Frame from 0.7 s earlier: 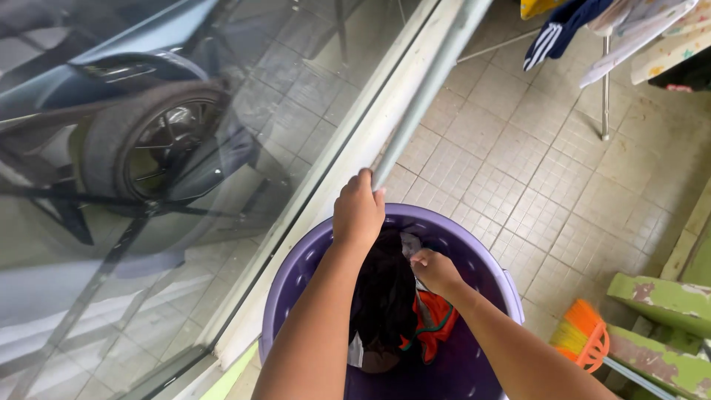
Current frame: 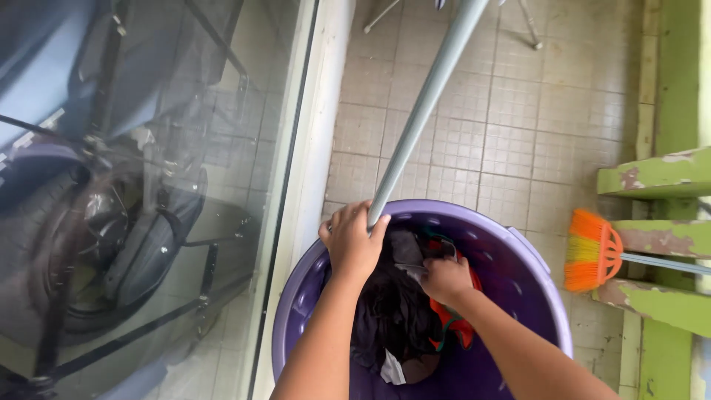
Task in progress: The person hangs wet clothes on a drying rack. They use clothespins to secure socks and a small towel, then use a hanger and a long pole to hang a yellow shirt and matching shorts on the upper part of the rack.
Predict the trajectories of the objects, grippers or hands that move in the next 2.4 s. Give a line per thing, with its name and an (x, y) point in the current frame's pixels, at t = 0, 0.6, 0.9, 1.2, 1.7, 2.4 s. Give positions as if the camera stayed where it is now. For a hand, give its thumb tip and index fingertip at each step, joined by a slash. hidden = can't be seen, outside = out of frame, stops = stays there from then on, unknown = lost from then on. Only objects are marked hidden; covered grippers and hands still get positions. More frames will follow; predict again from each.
long pale grey pole: (425, 106) (520, 157) (523, 119) (559, 111) outside hidden
grey shorts with white lining: (409, 262) outside (496, 325) (513, 327) (552, 364) hidden
left hand: (388, 218)/(373, 208) (380, 228)/(366, 226) (379, 218)/(366, 212) (395, 215)/(387, 203) (437, 286)/(420, 311) unknown
right hand: (420, 274)/(425, 268) outside (547, 276)/(553, 292) (549, 293)/(574, 317) outside unknown

